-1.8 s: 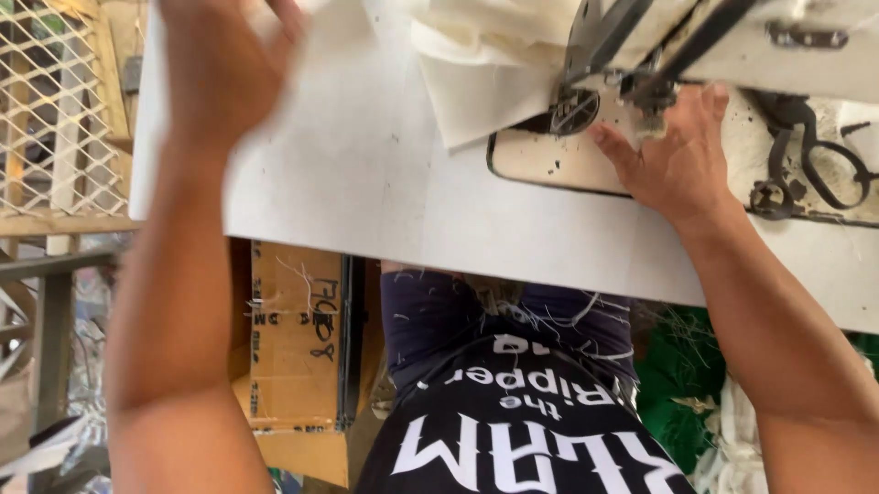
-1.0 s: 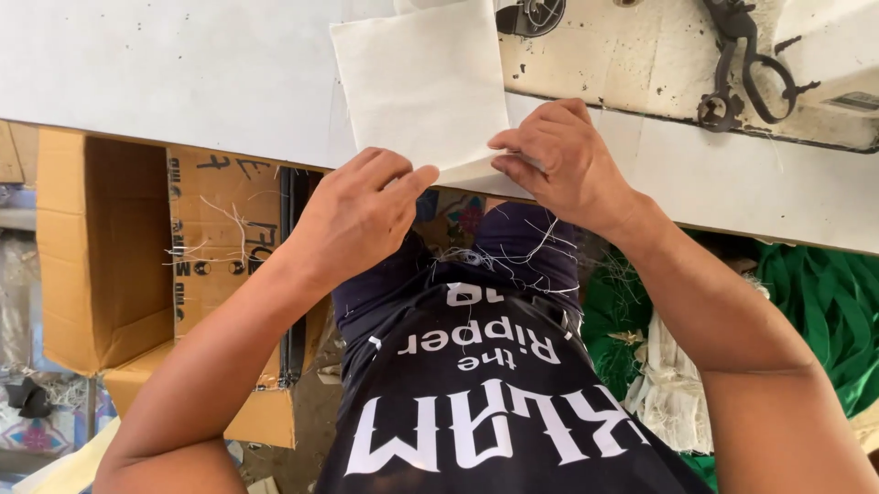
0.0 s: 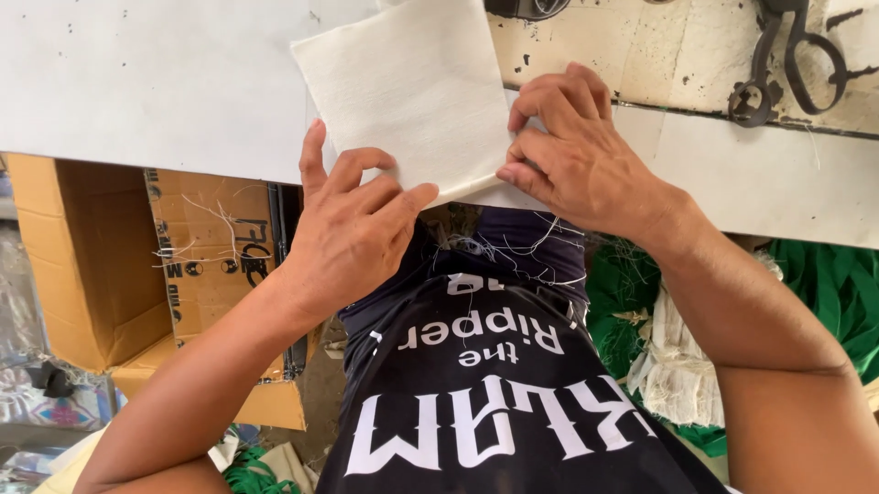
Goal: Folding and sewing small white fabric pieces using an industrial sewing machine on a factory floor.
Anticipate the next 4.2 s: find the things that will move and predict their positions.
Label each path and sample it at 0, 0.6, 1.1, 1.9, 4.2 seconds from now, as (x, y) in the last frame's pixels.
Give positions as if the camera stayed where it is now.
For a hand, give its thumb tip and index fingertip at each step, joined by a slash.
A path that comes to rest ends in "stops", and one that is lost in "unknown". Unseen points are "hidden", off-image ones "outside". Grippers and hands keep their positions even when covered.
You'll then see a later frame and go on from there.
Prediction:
white fabric square: (405, 99) (423, 123) (443, 66) (457, 65) outside
left hand: (412, 193)/(429, 194) (468, 200)/(491, 181) (500, 110)/(521, 61) (495, 63)/(509, 32) unknown
right hand: (497, 171)/(531, 164) (501, 124)/(547, 62) (516, 99)/(533, 40) (548, 47)/(560, 36) (789, 24)/(786, 45)

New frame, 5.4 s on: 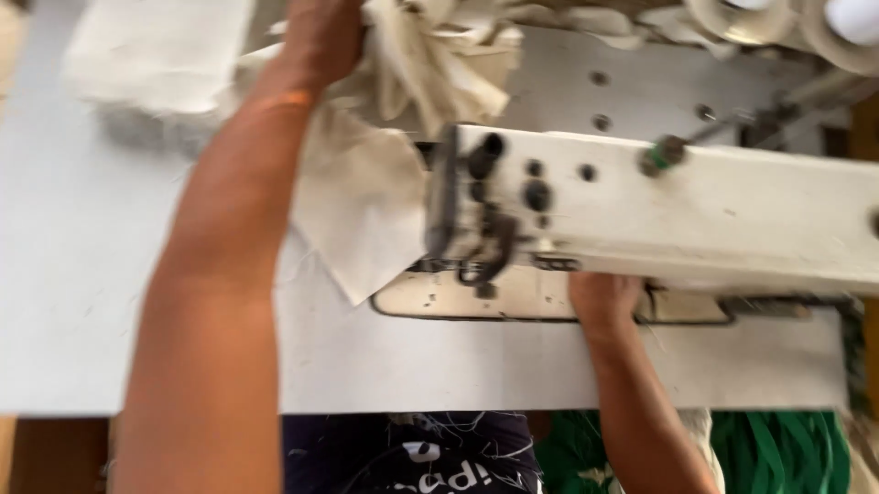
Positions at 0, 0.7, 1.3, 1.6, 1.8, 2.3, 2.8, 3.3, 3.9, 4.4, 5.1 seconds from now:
bunch of sewn white fabric pieces: hidden (471, 54) (403, 60) (403, 60) (403, 60) (403, 60) (403, 60) (369, 48) (335, 92) stops
stack of cut white fabric: (158, 55) (158, 55) (158, 55) (148, 59) (146, 71) (94, 201) (111, 346) stops
cardboard box: (62, 456) (62, 456) (62, 456) (62, 456) (62, 456) (62, 456) (62, 456) (62, 456) (62, 456) outside outside
right hand: (619, 247)/(630, 247) (625, 246)/(648, 238) (595, 241)/(594, 227) (596, 238)/(597, 223) (598, 240)/(598, 223) (601, 226)/(603, 261) (593, 228)/(594, 251) (598, 224)/(603, 226) (601, 200)/(603, 184) (612, 210)/(622, 187) (424, 357)/(418, 336)

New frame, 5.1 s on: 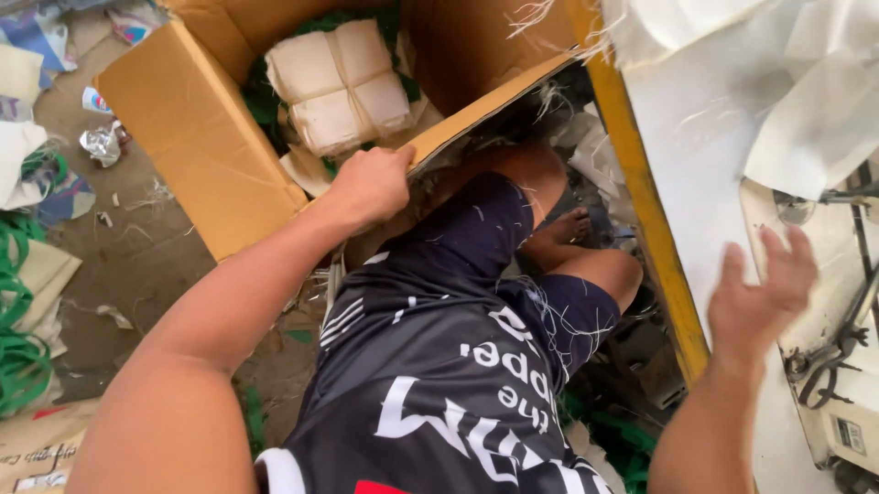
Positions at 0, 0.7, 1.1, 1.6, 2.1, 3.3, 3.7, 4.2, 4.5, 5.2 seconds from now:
cardboard box: (336, 103) (396, 155) (423, 168) (427, 80) (456, 54) (463, 41) (461, 44) (452, 7) outside outside
left hand: (384, 185)/(399, 171) (398, 152)/(387, 146) (418, 170)/(412, 176) (501, 108)/(496, 118) (528, 95)/(578, 48) (520, 93)/(544, 72) (527, 89)/(552, 80) (514, 116)/(555, 70) (522, 108)/(551, 99) outside
right hand: (737, 246)/(762, 230) (646, 248)/(677, 195) (652, 248)/(676, 200) (657, 244)/(682, 188) (653, 245)/(683, 188) (656, 246)/(682, 194) (651, 244)/(680, 190) (664, 246)/(696, 204) (761, 126)/(794, 138) (801, 65)/(832, 101)

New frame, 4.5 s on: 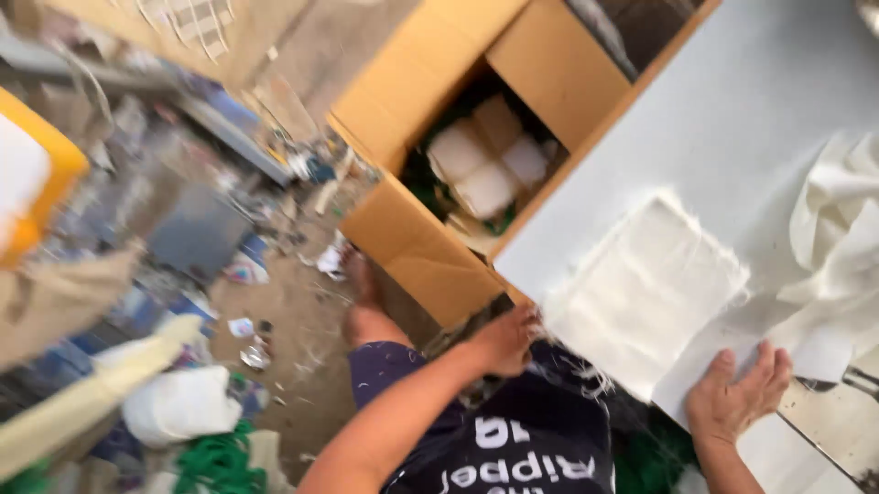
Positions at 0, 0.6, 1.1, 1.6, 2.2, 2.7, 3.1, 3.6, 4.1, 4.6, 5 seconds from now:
cardboard box: (474, 158) (509, 63) outside outside (554, 9) (552, 8) (551, 7) (506, 76) (499, 75) (487, 87) (553, 4)
left hand: (529, 353)/(550, 327) (492, 69)/(490, 60) outside/(607, 9) outside outside unknown
right hand: (725, 352)/(765, 342) (745, 313)/(788, 323) (741, 317)/(778, 306) (735, 330)/(756, 316) (734, 333)/(754, 340) (742, 335)/(764, 337) (742, 286)/(768, 287) (730, 306)/(780, 316) (725, 302)/(764, 310) (727, 305)/(763, 311) (722, 317)/(769, 323)

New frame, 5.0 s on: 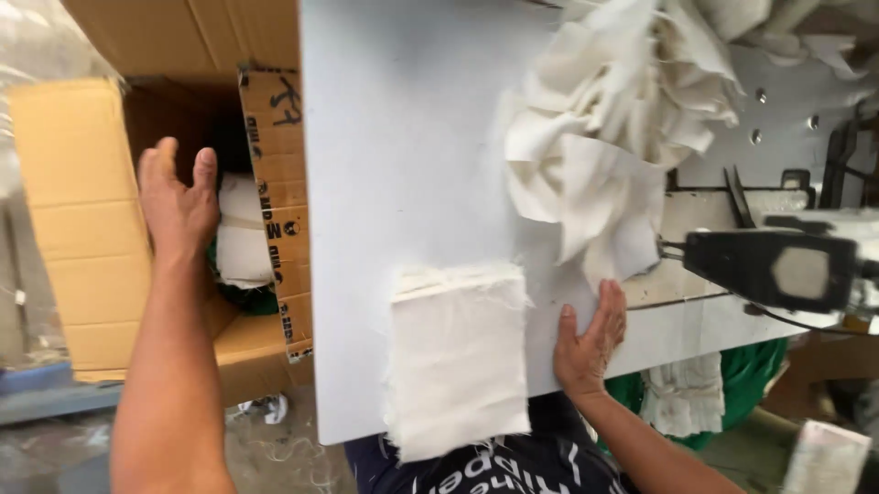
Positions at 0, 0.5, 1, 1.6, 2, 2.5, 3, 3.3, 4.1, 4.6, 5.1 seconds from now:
white fabric square: (615, 240) (615, 240) (615, 240) (615, 240) (615, 240) (615, 240) (615, 240) (631, 279) (725, 384) stops
bunch of sewn white fabric pieces: (618, 103) (611, 76) (319, 104) (307, 203) (350, 182) hidden hidden hidden hidden hidden hidden
stack of cut white fabric: (457, 364) (457, 364) (457, 364) (457, 364) (457, 364) (457, 364) (457, 364) (457, 364) (493, 389) (507, 424) (507, 424)
cardboard box: (185, 220) (185, 220) (185, 220) (185, 220) (185, 220) (299, 380) (377, 428) stops
left hand: (204, 157)/(163, 142) (647, 141)/(703, 52) (362, 117)/(306, 96) (187, 209)/(190, 205) (201, 229)/(209, 224) (259, 390)/(244, 390) (626, 430)/(623, 423) (621, 279)/(611, 249) (480, 417)/(465, 404) (519, 368)/(514, 369) (570, 322)/(557, 304)
right hand: (568, 314)/(604, 287) (616, 346)/(651, 310) (617, 343)/(649, 309) (622, 343)/(637, 315) (625, 338)/(643, 311) (626, 346)/(634, 323) (660, 368)/(662, 357) (690, 348)/(696, 336) (716, 366)/(705, 346) (718, 376)/(706, 354) (695, 352)/(697, 341)

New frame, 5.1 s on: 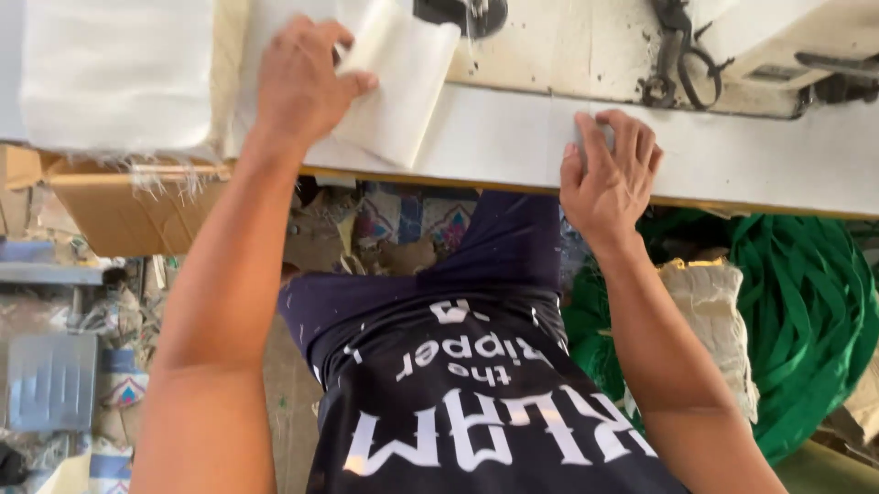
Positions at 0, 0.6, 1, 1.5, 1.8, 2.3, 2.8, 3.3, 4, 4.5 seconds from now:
white fabric square: (391, 82) (406, 96) (388, 79) (384, 74) (387, 78) (387, 78) (388, 73) (388, 82) (380, 89) (387, 95)
left hand: (377, 80)/(351, 44) (391, 100)/(398, 33) (403, 170)/(394, 165) (390, 157)/(393, 154) (397, 168)/(390, 158) (409, 185)/(421, 140) (387, 173)/(382, 161) (383, 153)/(373, 158) (386, 175)/(431, 131) (451, 100)/(435, 93)
right hand: (575, 142)/(576, 122) (472, 123)/(498, 68) (452, 181)/(450, 145) (457, 131)/(453, 128) (452, 145)/(457, 139) (454, 148)/(452, 140) (454, 148)/(452, 140) (458, 142)/(467, 139) (447, 139)/(488, 99) (469, 55)/(496, 31)

